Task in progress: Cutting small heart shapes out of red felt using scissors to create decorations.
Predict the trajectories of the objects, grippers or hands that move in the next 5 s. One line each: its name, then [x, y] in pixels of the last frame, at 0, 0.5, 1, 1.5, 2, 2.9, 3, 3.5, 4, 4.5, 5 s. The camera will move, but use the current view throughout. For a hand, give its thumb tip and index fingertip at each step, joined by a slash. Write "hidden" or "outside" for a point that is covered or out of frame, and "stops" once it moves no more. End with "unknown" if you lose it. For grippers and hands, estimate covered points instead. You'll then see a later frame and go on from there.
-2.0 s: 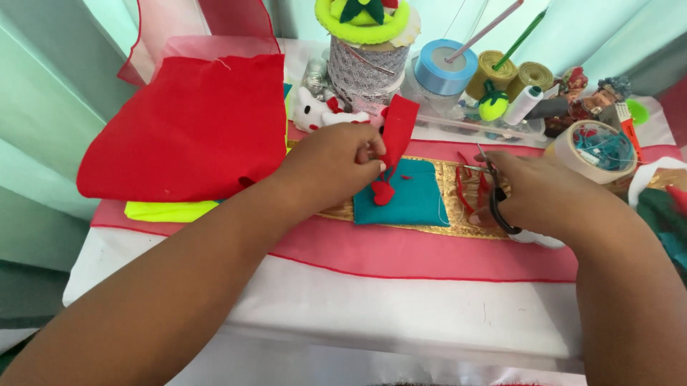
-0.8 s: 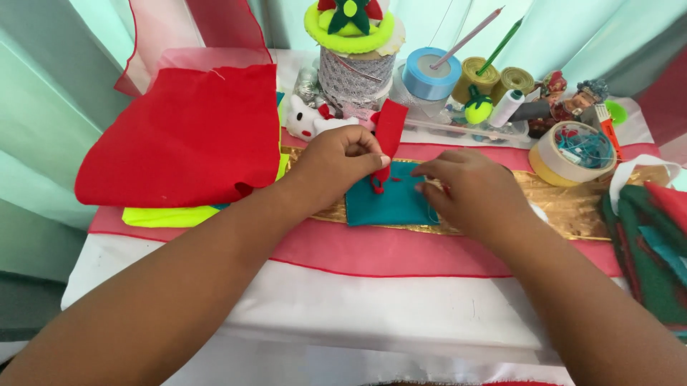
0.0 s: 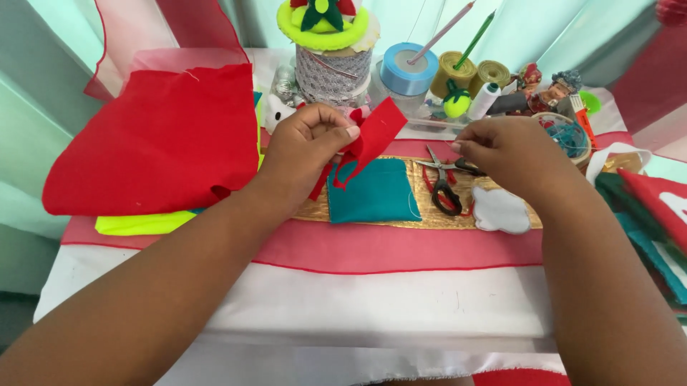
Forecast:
red felt strip: [372, 136] [394, 168] [399, 148] [476, 167] [486, 172] [513, 183] stops
small red felt heart: hidden hidden [408, 157] [484, 98] [446, 133] [390, 183] [387, 187] [388, 178] [385, 186] [381, 165] [406, 152]
teal felt pouch: [374, 193] [374, 193] [374, 193] [379, 194] [385, 194] [374, 190] [373, 190] [377, 175] [375, 184] [371, 169] [392, 148]
left hand: [355, 132]/[352, 127] [381, 161]/[381, 157] [379, 156]/[390, 122] [368, 195]/[370, 168] [373, 182]/[364, 188] [366, 184]/[392, 134] [365, 183]/[391, 135] [362, 177]/[388, 113] [372, 176]/[391, 116] [365, 168]/[379, 119] [349, 124]/[354, 97]
right hand: [462, 145]/[458, 146] [414, 163]/[409, 152] [417, 161]/[423, 151] [495, 106]/[503, 110] [456, 134]/[457, 125] [400, 180]/[398, 177] [395, 180]/[396, 175] [401, 173]/[403, 164] [394, 182]/[399, 173] [419, 153]/[425, 115] [419, 151]/[437, 101]

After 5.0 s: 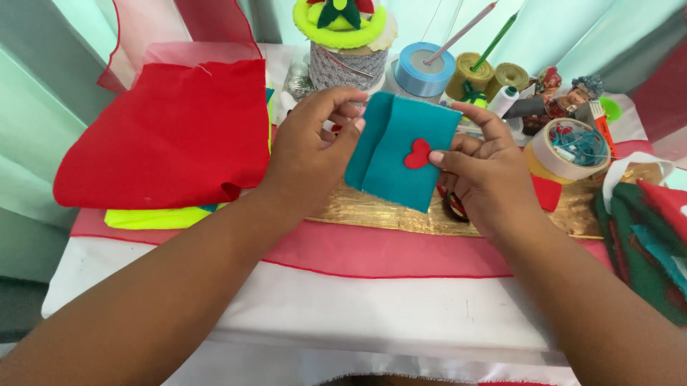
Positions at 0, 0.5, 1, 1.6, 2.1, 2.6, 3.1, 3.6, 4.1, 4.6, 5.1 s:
small red felt heart: [418, 154] [403, 163] [395, 167] [397, 171] [398, 179] [399, 186] [421, 189] [431, 190] [382, 173] [399, 166] [403, 158]
teal felt pouch: [404, 150] [398, 141] [398, 147] [401, 149] [401, 160] [399, 174] [418, 182] [429, 183] [382, 164] [399, 155] [405, 150]
left hand: [361, 124]/[367, 96] [386, 146]/[385, 125] [396, 164]/[378, 122] [393, 170]/[385, 136] [384, 145]/[391, 128] [363, 146]/[381, 136] [366, 154]/[378, 160] [374, 179]/[400, 174] [344, 137]/[367, 114] [355, 141]/[369, 104] [363, 138]/[369, 100]
right hand: [431, 154]/[452, 102] [424, 151]/[436, 114] [415, 169]/[432, 113] [407, 169]/[431, 110] [430, 152]/[424, 135] [432, 153]/[417, 132] [472, 146]/[461, 146] [457, 145]/[455, 114] [423, 164]/[423, 149] [444, 140]/[446, 129] [450, 134]/[449, 115]

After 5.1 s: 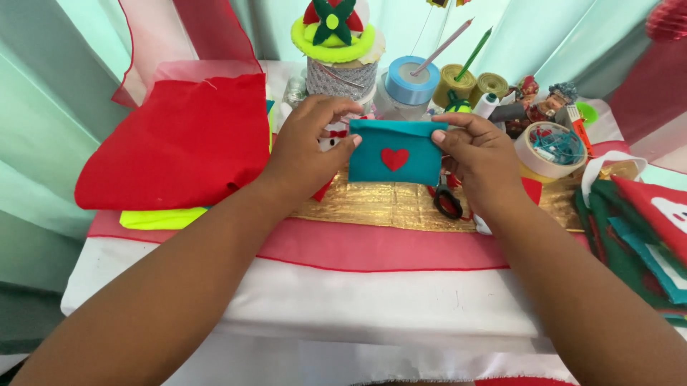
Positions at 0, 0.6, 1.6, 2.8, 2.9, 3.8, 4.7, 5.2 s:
small red felt heart: [394, 159] [385, 183] [396, 164] [374, 182] [376, 189] stops
teal felt pouch: [395, 151] [384, 168] [386, 154] [370, 180] [373, 190] [386, 207] [377, 213] [377, 213]
left hand: [356, 140]/[360, 107] [368, 156]/[374, 139] [375, 154]/[368, 172] [376, 175]/[371, 150] [371, 182]/[369, 154] [361, 165]/[371, 145] [359, 160]/[371, 148] [350, 153]/[362, 144]
right hand: [436, 136]/[435, 120] [419, 154]/[419, 117] [406, 166]/[430, 111] [473, 115]/[469, 110] [475, 122]/[469, 111] [462, 155]/[461, 156] [455, 160]/[461, 160] [452, 161]/[456, 159]

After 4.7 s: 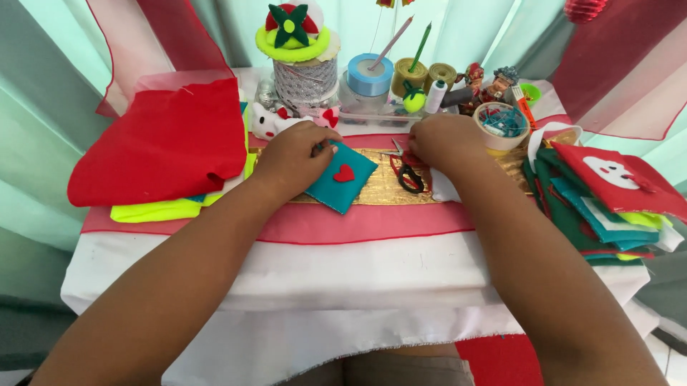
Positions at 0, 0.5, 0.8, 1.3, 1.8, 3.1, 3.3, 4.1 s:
red felt strip: [461, 155] [461, 155] [454, 156] [443, 157] [437, 161] [352, 139] [351, 142] [356, 147]
left hand: [328, 146]/[338, 135] [320, 140]/[330, 132] [319, 143]/[331, 135] [328, 144]/[338, 136] [329, 143]/[339, 135] [352, 137]/[356, 135] [351, 135]/[357, 135] [362, 153]/[357, 132]
right hand: [418, 141]/[424, 142] [414, 142]/[419, 141] [411, 146]/[415, 144] [430, 138]/[424, 128] [429, 150]/[419, 145] [366, 137]/[368, 126] [359, 140]/[359, 128] [367, 145]/[367, 146]

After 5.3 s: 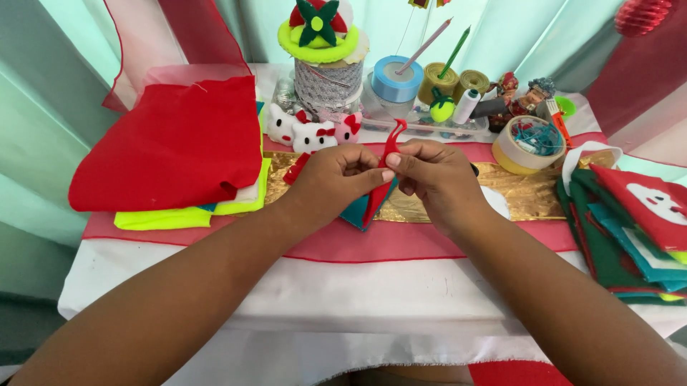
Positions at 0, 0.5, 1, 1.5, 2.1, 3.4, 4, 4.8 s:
black-handled scissors: [473, 169] [473, 169] [438, 182] [468, 155] [380, 186] [379, 177] stops
red felt strip: [384, 172] [361, 145] [349, 146] [342, 144] [358, 133] [351, 157] [351, 157] [352, 163]
left hand: [384, 173]/[382, 175] [372, 152]/[363, 151] [358, 141]/[361, 102] [347, 138]/[346, 103] [357, 145]/[343, 95] [359, 136]/[362, 145] [360, 135]/[365, 144] [358, 143]/[361, 150]
right hand: [388, 158]/[391, 160] [454, 162]/[444, 142] [441, 197]/[437, 167] [476, 163]/[458, 149] [366, 196]/[365, 176] [371, 194]/[367, 173] stops

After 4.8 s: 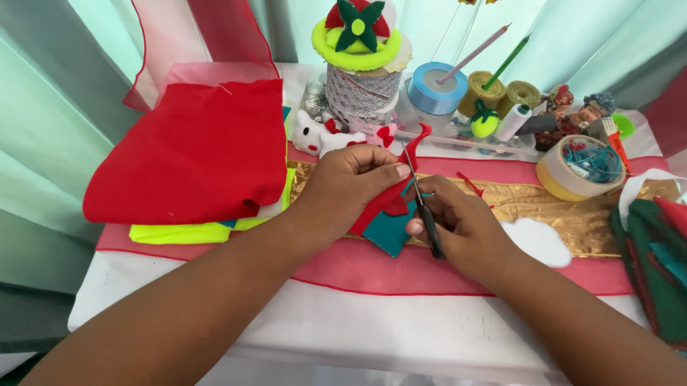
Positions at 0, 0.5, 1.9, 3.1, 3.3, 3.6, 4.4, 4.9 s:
black-handled scissors: [423, 208] [425, 206] [426, 211] [459, 203] [468, 201] [471, 200] [464, 199] [477, 183]
red felt strip: [391, 188] [389, 186] [384, 187] [435, 148] [438, 150] [441, 152] [428, 144] [428, 112]
left hand: [399, 167]/[402, 173] [402, 174]/[405, 176] [390, 184]/[390, 186] [472, 147]/[460, 170] [471, 148]/[470, 175] [473, 149]/[466, 183] [468, 149]/[454, 151] [465, 142]/[460, 144]
right hand: [409, 224]/[405, 200] [411, 220]/[402, 203] [415, 232]/[407, 207] [443, 219]/[440, 185] [450, 211]/[447, 185] [454, 208]/[449, 184] [442, 203]/[442, 178] [461, 201]/[458, 171]

